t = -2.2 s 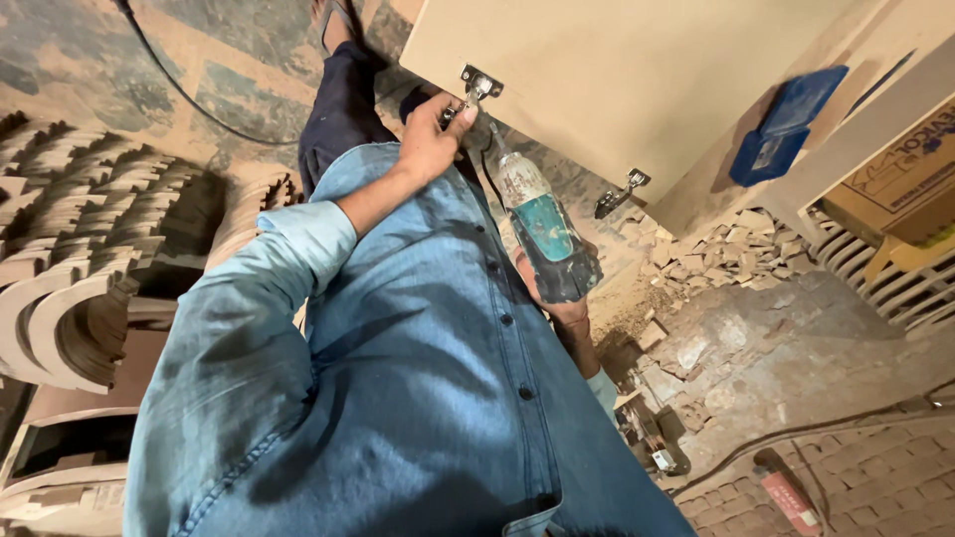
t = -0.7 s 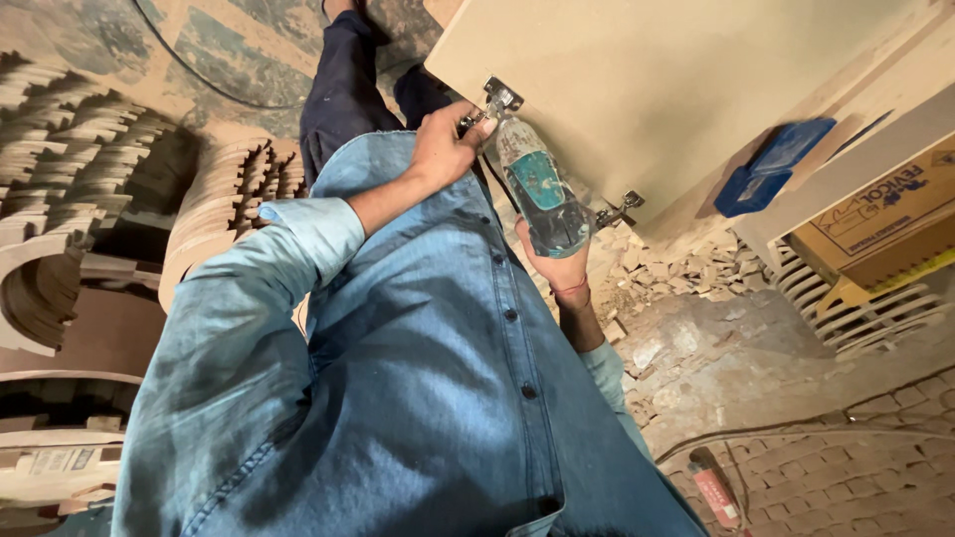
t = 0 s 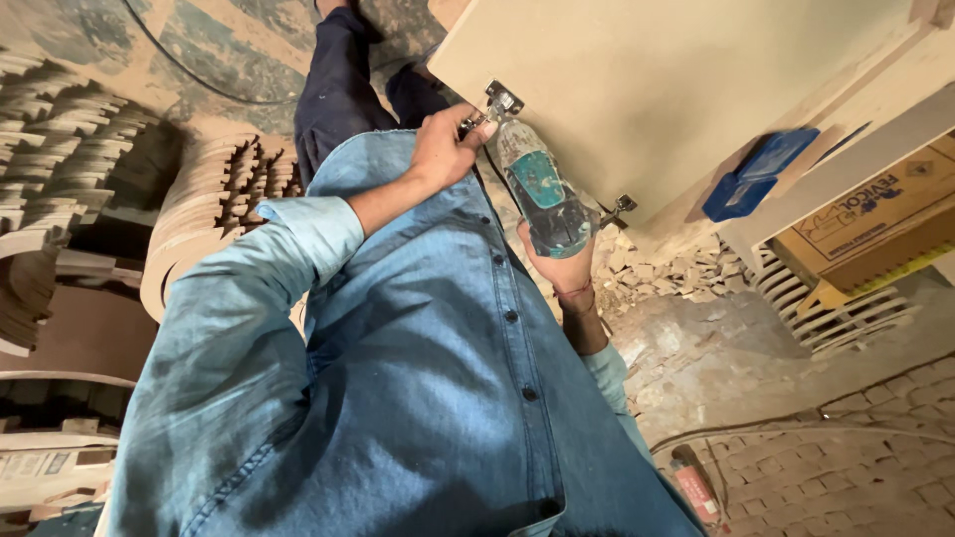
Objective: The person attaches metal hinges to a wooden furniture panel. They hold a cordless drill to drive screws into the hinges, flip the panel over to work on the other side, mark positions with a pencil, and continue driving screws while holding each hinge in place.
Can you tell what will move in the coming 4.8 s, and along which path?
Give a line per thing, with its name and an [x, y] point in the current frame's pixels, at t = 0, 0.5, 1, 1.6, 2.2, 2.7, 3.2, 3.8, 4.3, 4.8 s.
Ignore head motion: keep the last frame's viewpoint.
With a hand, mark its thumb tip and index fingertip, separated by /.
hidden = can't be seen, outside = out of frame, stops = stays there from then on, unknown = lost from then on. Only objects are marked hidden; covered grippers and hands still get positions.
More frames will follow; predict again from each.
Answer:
teal power drill: [539, 185] [537, 172] [533, 171] [534, 163] [523, 158] [525, 150] [569, 184] [557, 181] [552, 178] [555, 173]
metal cabinet hinge: [498, 104] [490, 99] [485, 97] [480, 92] [478, 88] [475, 84] [488, 92] [494, 95] stops
right hand: [522, 216]/[529, 207] [519, 211]/[534, 200] [515, 214]/[533, 190] [521, 210]/[533, 180] [510, 200]/[519, 172] [513, 195]/[524, 158] [554, 220]/[558, 211] [540, 215]/[549, 203] [534, 221]/[553, 194] [539, 213]/[548, 188]

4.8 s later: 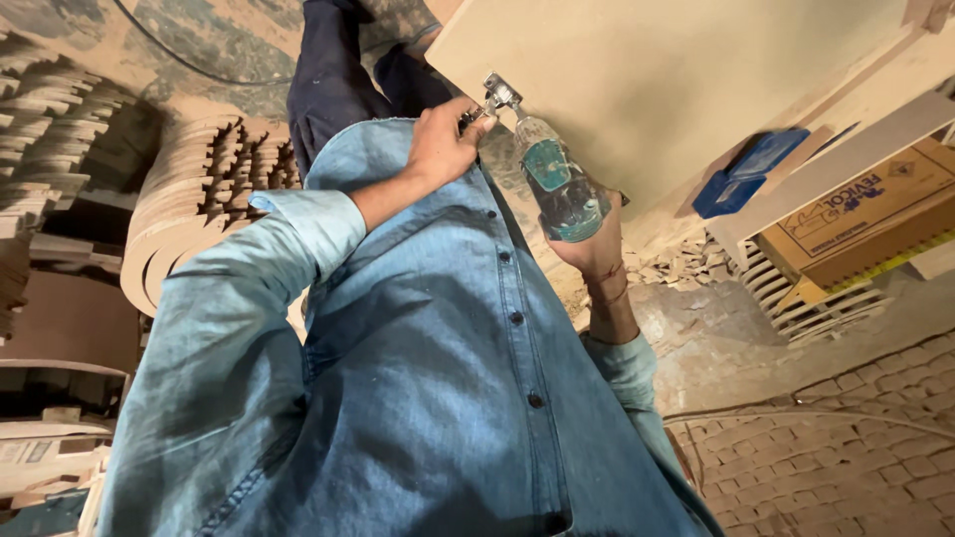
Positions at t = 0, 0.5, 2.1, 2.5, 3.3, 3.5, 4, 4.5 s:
teal power drill: [555, 175] [545, 165] [665, 235] [676, 244] stops
metal cabinet hinge: [497, 97] [500, 95] [453, 235] [453, 235] hidden hidden hidden hidden
cream wooden panel with two round holes: hidden hidden [448, 342] [448, 342] [448, 342] [439, 341] [448, 353] [501, 343]
left hand: [490, 122]/[482, 113] [490, 114]/[480, 107] [577, 294]/[592, 291] [574, 299]/[579, 300] [459, 322]/[464, 314] [455, 319]/[457, 315] [461, 327]/[461, 321] [520, 327]/[502, 314]
right hand: [538, 214]/[548, 188] [535, 205]/[548, 184] [667, 246]/[691, 252] [514, 278]/[522, 272] [440, 302]/[438, 312] [429, 302]/[430, 316] [433, 317]/[437, 323] [456, 375]/[462, 367]

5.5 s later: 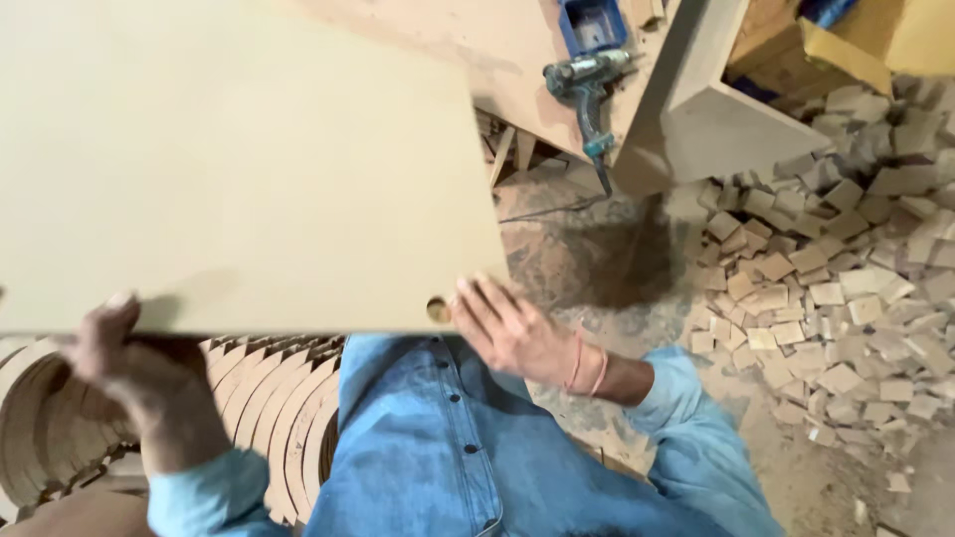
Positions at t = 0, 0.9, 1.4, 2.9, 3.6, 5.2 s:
cream wooden panel with two round holes: [246, 172] outside outside outside stops
metal cabinet hinge: hidden hidden hidden hidden [426, 113] outside
left hand: [122, 303]/[117, 299] [276, 79]/[272, 79] [291, 30]/[305, 29] [271, 77]/[262, 88] [419, 128]/[421, 131] [417, 2]/outside
right hand: [478, 324]/[459, 293] [464, 168]/[458, 132] [479, 131]/[470, 91] outside [534, 72]/[531, 63] unknown

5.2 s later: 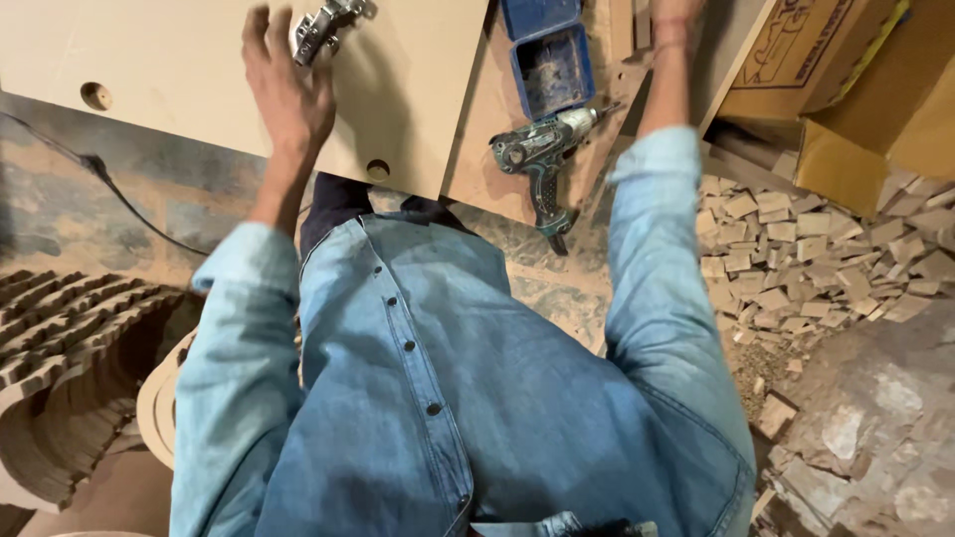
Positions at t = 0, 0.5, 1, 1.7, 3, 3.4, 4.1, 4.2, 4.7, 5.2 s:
metal cabinet hinge: [328, 25] hidden hidden hidden outside stops
wooden marking guide block: hidden [535, 38] [391, 181] [402, 160] hidden [124, 75] [142, 108] [203, 146] [407, 167] [391, 164]
dark pencil: hidden hidden [468, 159] [403, 144] [155, 53] outside [64, 53] [185, 80] [458, 149] [390, 158]
left hand: [329, 47]/outside [430, 174]/[427, 153] [366, 170]/[371, 161] [421, 165]/[393, 160] unknown

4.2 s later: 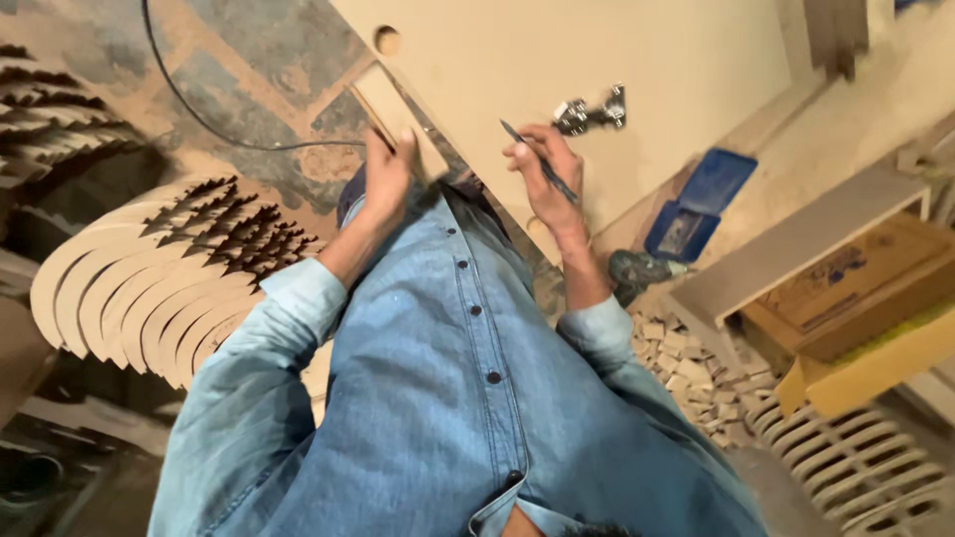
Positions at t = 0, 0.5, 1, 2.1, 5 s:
metal cabinet hinge: [592, 113] [592, 113] [592, 113] [592, 113] [502, 226]
wooden marking guide block: [397, 119] [522, 223] [516, 216] [406, 65] hidden
dark pencil: [540, 163] [613, 267] [576, 247] [440, 32] hidden
left hand: [414, 128]/[398, 113] [531, 228]/[516, 214] [534, 228]/[533, 231] [400, 36]/[376, 38] [505, 238]/[492, 235]
right hand: [520, 144]/[521, 131] [602, 251]/[599, 241] [565, 252]/[566, 241] [396, 27]/[405, 25] [652, 281]/[662, 277]

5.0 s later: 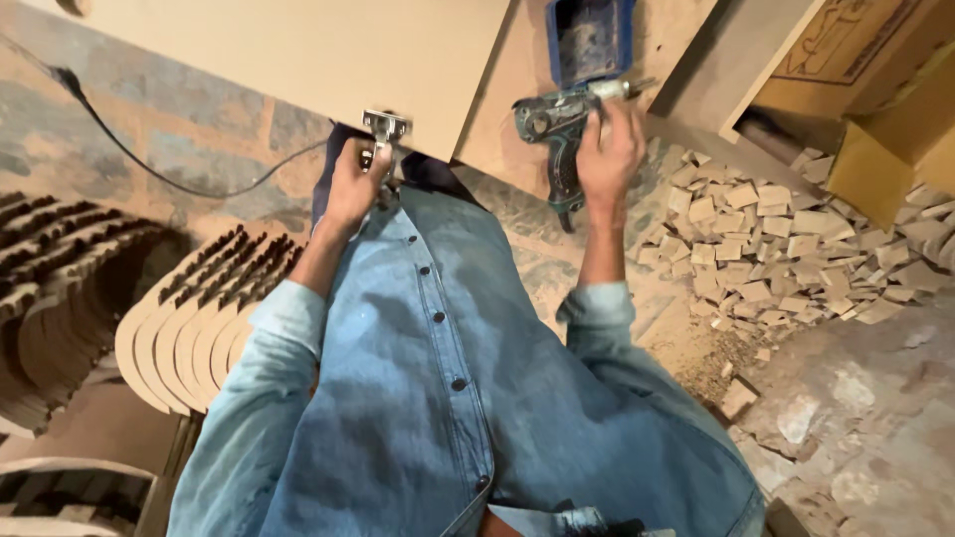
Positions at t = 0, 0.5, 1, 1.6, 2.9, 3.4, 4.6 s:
left hand: [389, 148]/[383, 152] [390, 132]/[385, 133] [391, 138]/[390, 143] [390, 135]/[389, 148] stops

